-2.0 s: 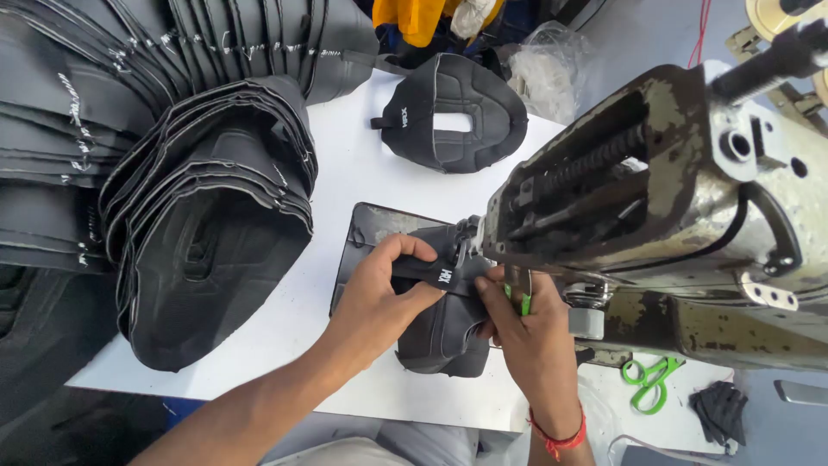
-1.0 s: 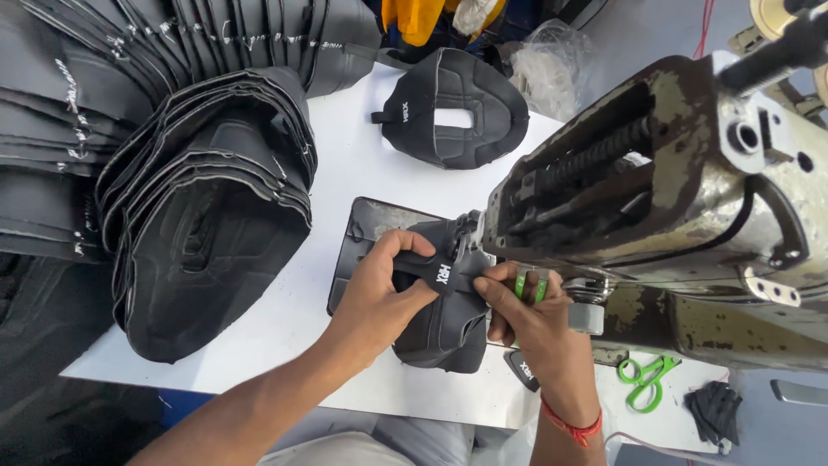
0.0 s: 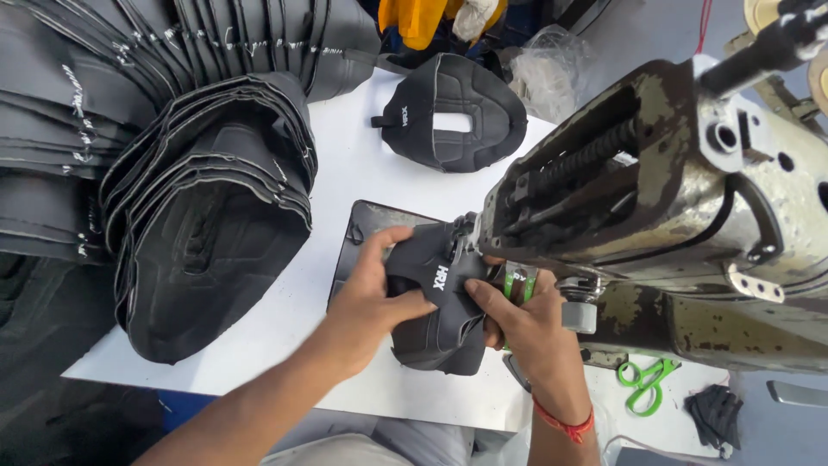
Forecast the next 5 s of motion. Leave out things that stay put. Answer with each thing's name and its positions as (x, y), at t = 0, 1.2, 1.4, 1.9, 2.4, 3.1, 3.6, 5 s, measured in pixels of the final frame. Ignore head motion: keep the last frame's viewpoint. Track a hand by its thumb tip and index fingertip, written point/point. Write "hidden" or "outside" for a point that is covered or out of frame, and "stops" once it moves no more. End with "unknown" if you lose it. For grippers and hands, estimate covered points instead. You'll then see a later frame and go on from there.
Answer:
black shoe upper with HRX heel patch: (435, 298) (431, 273) (433, 269) (440, 268) (440, 257) (441, 231) (435, 225) (448, 258)
green-handled thread snips: (517, 285) (512, 273) (517, 276) (475, 372) (452, 370) (470, 326) (491, 316) (487, 336)
left hand: (430, 295)/(418, 233) (438, 262)/(435, 246) (438, 262)/(438, 241) (441, 282)/(433, 232) (444, 280)/(439, 217) (443, 253)/(450, 193) (448, 246)/(439, 197) (452, 256)/(440, 212)
right hand: (473, 284)/(482, 270) (477, 286)/(469, 268) (480, 283)/(473, 261) (436, 346)/(462, 307) (425, 344)/(454, 302) (453, 302)/(472, 261) (470, 293)/(481, 254) (488, 301)/(479, 267)

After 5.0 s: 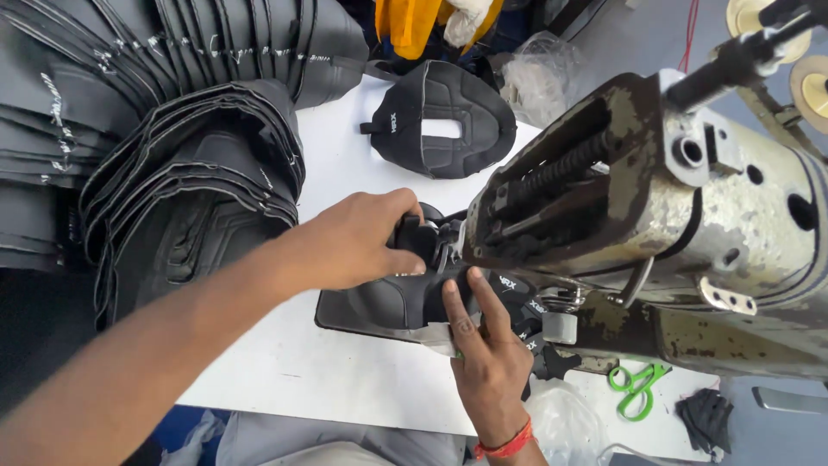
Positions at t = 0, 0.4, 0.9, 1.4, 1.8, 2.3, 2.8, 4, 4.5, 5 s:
black shoe upper with HRX heel patch: (417, 274) (416, 273) (419, 266) (423, 254) (416, 247) (411, 224) (420, 201) (407, 227) stops
green-handled thread snips: (455, 352) (453, 350) (457, 341) (461, 333) (464, 327) (478, 352) (423, 414) (433, 440) (458, 430) hidden
left hand: (418, 272)/(408, 228) (405, 290)/(420, 249) (405, 290)/(414, 240) (418, 265)/(425, 217) (424, 242)/(448, 217) (430, 223)/(455, 191) (438, 152)/(441, 170) (349, 413)/(328, 417) (350, 400)/(332, 408) (138, 334)/(111, 305)
right hand: (458, 316)/(446, 283) (456, 311)/(444, 283) (466, 300)/(451, 268) (477, 284)/(465, 263) (477, 299)/(468, 269) (465, 328)/(468, 309) (421, 407)/(429, 380) (429, 440)/(431, 411) (442, 411)/(440, 399) (475, 318)/(489, 314)

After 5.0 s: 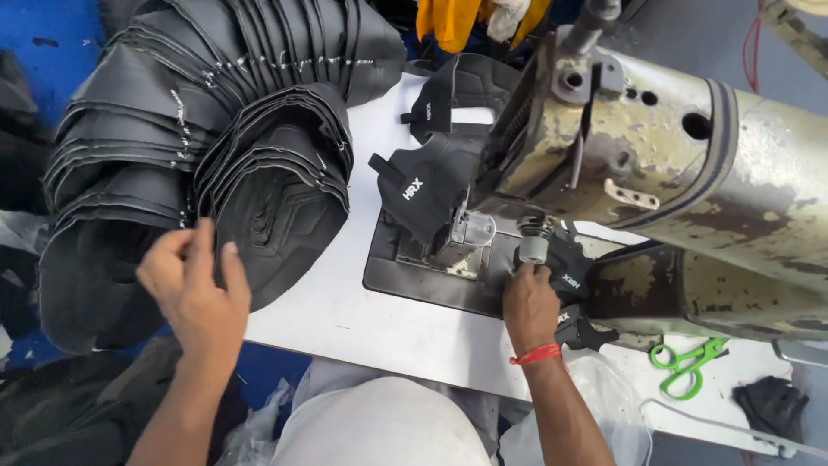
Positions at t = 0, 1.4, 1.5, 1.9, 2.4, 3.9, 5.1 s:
black shoe upper with pull strap: (103, 278) (404, 328) (440, 344) (477, 316) (478, 302) (438, 316) (439, 319)
black HRX logo patch: (533, 263) (550, 364) (529, 382) (544, 341) (477, 345) (451, 340) (447, 329)
green-handled thread snips: hidden (577, 358) (587, 353) (607, 326) (542, 364) (509, 317) (522, 303)
left hand: (238, 252)/(222, 228) (410, 348)/(386, 330) (410, 357)/(409, 345) (463, 324)/(456, 300) (468, 312)/(468, 284) (447, 314)/(439, 305) (441, 300)/(432, 292)
right hand: (512, 275)/(526, 272) (547, 352)/(545, 341) (554, 357)/(548, 344) (560, 325)/(563, 328) (490, 352)/(517, 331) (456, 336)/(500, 315) (487, 303)/(502, 303)

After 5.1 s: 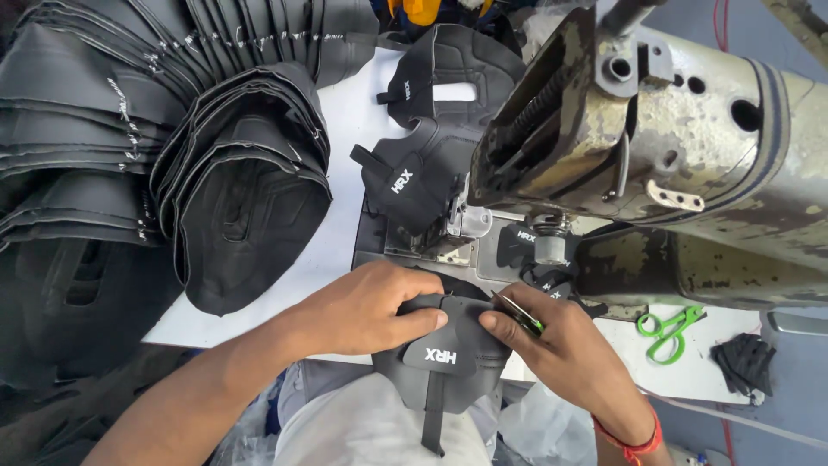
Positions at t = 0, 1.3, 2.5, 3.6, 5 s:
black shoe upper with pull strap: (440, 347) (439, 343) (441, 267) (452, 244) (453, 228)
black HRX logo patch: (442, 344) (442, 339) (447, 267) (452, 223) (439, 198)
green-handled thread snips: (520, 315) (528, 311) hidden (520, 236) hidden
left hand: (439, 322)/(426, 311) (437, 316)/(428, 306) (440, 242)/(445, 247) (453, 199)/(465, 182) (445, 218)/(423, 178)
right hand: (485, 318)/(498, 313) (484, 317)/(495, 298) (471, 275)/(474, 238) (473, 238)/(487, 225) (511, 213)/(503, 187)

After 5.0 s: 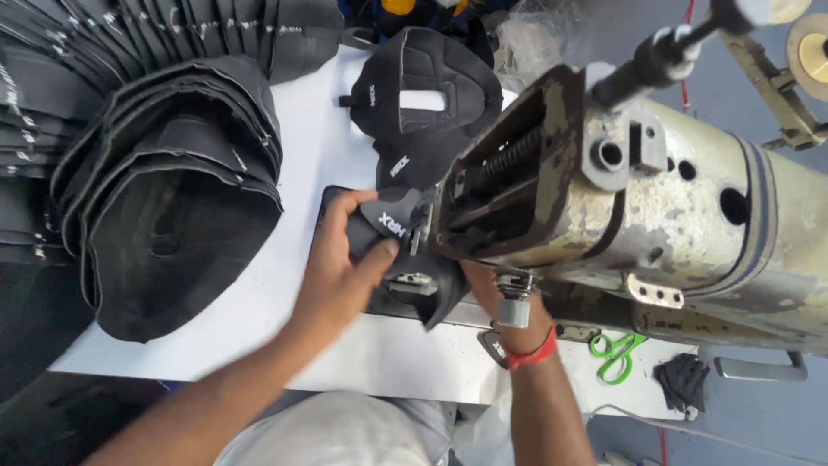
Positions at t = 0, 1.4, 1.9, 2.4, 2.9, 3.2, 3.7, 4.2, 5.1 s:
black shoe upper with HRX heel patch: (417, 158) (417, 158) (417, 158) (417, 158) (417, 158) (417, 158) (327, 208) (313, 185) (419, 22)
black shoe upper with pull strap: (404, 256) (410, 281) (398, 280) (402, 282) (406, 299) (402, 311) (395, 292) stops
black HRX logo patch: (392, 220) hidden (390, 246) (394, 254) (391, 281) (389, 290) (378, 293) stops
left hand: (395, 246)/(375, 200) (405, 261)/(402, 235) (397, 267)/(384, 251) (393, 267)/(380, 250) (390, 270)/(384, 256) (390, 265)/(383, 251) (325, 240)/(303, 227) (306, 292)/(262, 294) (331, 236)/(325, 157)
right hand: (467, 240)/(461, 212) (475, 284)/(479, 276) (473, 271)/(473, 255) (470, 244)/(481, 224) (462, 225)/(460, 199) (446, 219)/(444, 197) (495, 331)/(489, 312) (344, 283)/(373, 280) (486, 319)/(484, 301)

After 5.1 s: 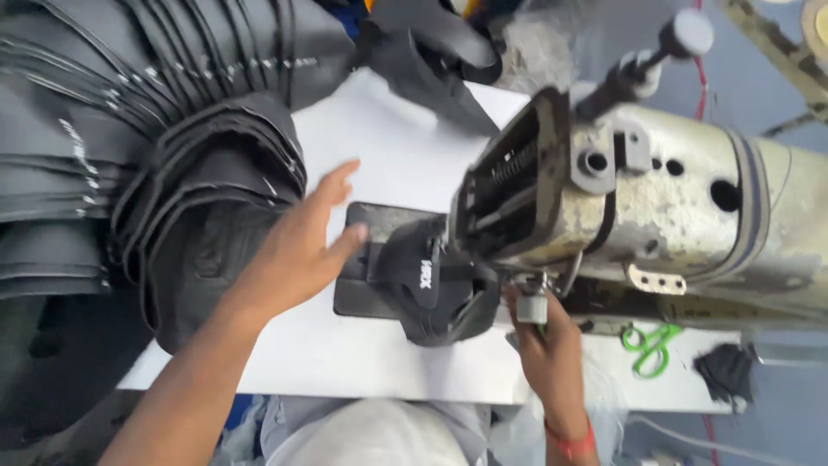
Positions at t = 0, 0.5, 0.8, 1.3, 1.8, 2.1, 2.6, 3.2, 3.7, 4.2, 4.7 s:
black shoe upper with pull strap: (435, 282) (411, 285) (392, 283) (399, 279) (403, 279) (399, 277) (389, 274) (387, 271) (402, 261) (422, 254) (403, 250)
black HRX logo patch: (422, 272) (401, 267) (378, 261) (394, 268) (397, 269) (395, 270) (383, 267) (384, 265) (401, 253) (419, 237) (402, 235)
green-handled thread snips: (540, 330) (508, 303) (486, 285) (502, 274) (499, 271) (500, 272) (503, 273) (499, 274) (498, 276) (484, 314) (469, 354)
left hand: (363, 236)/(353, 162) (429, 284)/(419, 233) (413, 244)/(417, 233) (404, 248)/(420, 232) (418, 270)/(418, 230) (422, 273)/(419, 229) (420, 273)/(415, 236) (416, 274)/(416, 232) (418, 268)/(417, 225) (424, 255)/(417, 213) (422, 269)/(421, 214)
right hand: (516, 308)/(512, 290) (494, 265)/(485, 278) (440, 297)/(459, 285) (468, 271)/(473, 277) (464, 272)/(459, 266) (464, 271)/(456, 268) (463, 270)/(462, 261) (458, 271)/(459, 281) (462, 268)/(459, 283) (483, 270)/(467, 249) (433, 327)/(449, 290)

